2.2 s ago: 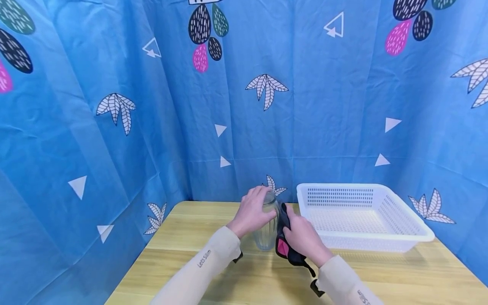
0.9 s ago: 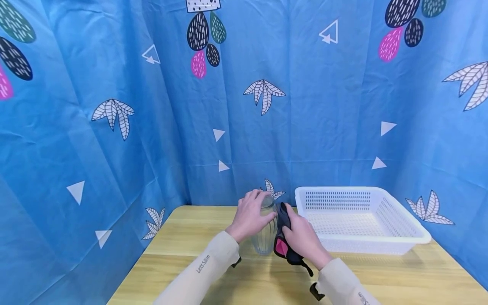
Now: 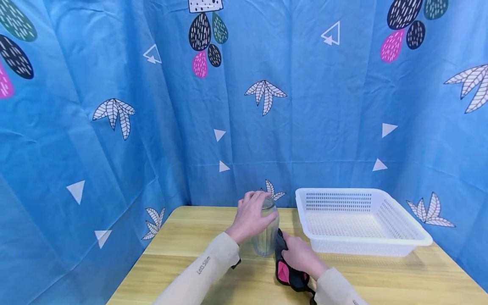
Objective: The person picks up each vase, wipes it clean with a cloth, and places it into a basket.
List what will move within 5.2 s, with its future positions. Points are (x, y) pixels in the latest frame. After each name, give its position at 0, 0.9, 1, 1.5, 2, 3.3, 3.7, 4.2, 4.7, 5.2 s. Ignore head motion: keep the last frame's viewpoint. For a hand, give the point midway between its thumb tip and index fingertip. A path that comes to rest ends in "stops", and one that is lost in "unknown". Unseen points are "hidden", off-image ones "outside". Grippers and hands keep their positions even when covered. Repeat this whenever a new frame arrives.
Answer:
black and pink cloth: (287, 265) (286, 247) (287, 253) (288, 264) (287, 241) (285, 231) (284, 249) (286, 254) (287, 235) (287, 263)
right hand: (280, 241) (281, 223) (281, 229) (281, 239) (282, 216) (281, 207) (280, 227) (281, 229) (281, 209) (281, 241)

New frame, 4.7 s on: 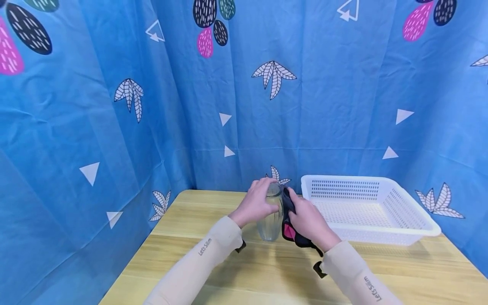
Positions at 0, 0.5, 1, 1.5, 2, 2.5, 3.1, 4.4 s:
black and pink cloth: (292, 224) (291, 250) (294, 227) (292, 231) (291, 247) (290, 220) hidden (288, 250)
right hand: (287, 198) (285, 228) (289, 202) (287, 208) (285, 224) (286, 196) unknown

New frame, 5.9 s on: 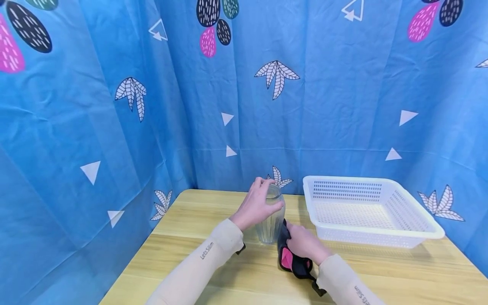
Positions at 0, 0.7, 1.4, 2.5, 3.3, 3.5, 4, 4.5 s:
black and pink cloth: (291, 253) (291, 223) (290, 248) (290, 249) (291, 220) (291, 228) (289, 251) (292, 217)
right hand: (284, 231) (287, 199) (284, 226) (285, 226) (288, 196) (287, 203) (284, 230) (289, 194)

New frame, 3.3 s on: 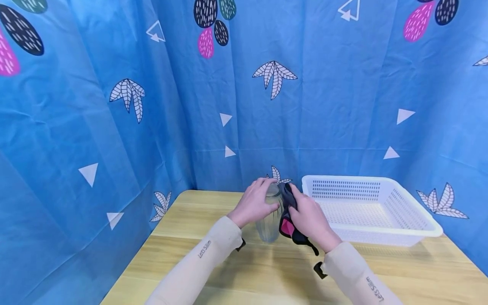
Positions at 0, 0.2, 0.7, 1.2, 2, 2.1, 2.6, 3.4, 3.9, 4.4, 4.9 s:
black and pink cloth: (291, 219) (290, 227) (289, 250) (291, 217) (286, 250) (287, 250) (290, 220) (288, 250) (290, 220) (287, 245) (289, 239)
right hand: (287, 196) (286, 203) (283, 230) (288, 194) (283, 229) (283, 229) (287, 197) (281, 230) (286, 195) (282, 223) (285, 214)

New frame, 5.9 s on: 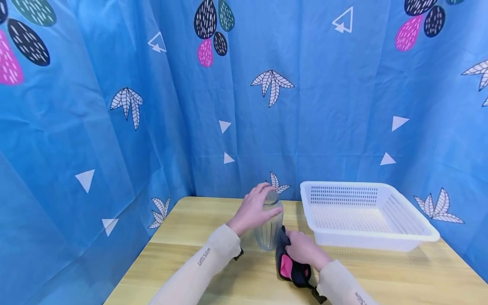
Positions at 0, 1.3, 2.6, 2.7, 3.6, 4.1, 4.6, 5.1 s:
black and pink cloth: (289, 260) hidden (290, 257) (290, 260) (288, 238) (289, 262) (288, 234) (287, 238)

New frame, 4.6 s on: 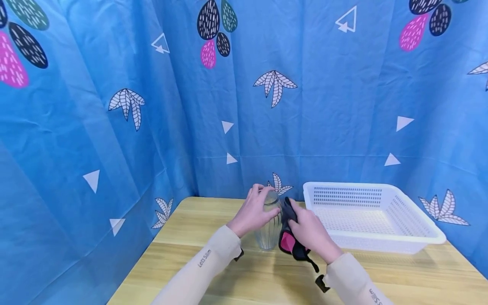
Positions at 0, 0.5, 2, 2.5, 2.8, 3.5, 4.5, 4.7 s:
black and pink cloth: (291, 235) (289, 239) (289, 250) (293, 255) (288, 230) (290, 262) (290, 238) (291, 255)
right hand: (286, 209) (283, 216) (283, 227) (283, 231) (284, 206) (282, 239) (284, 215) (282, 235)

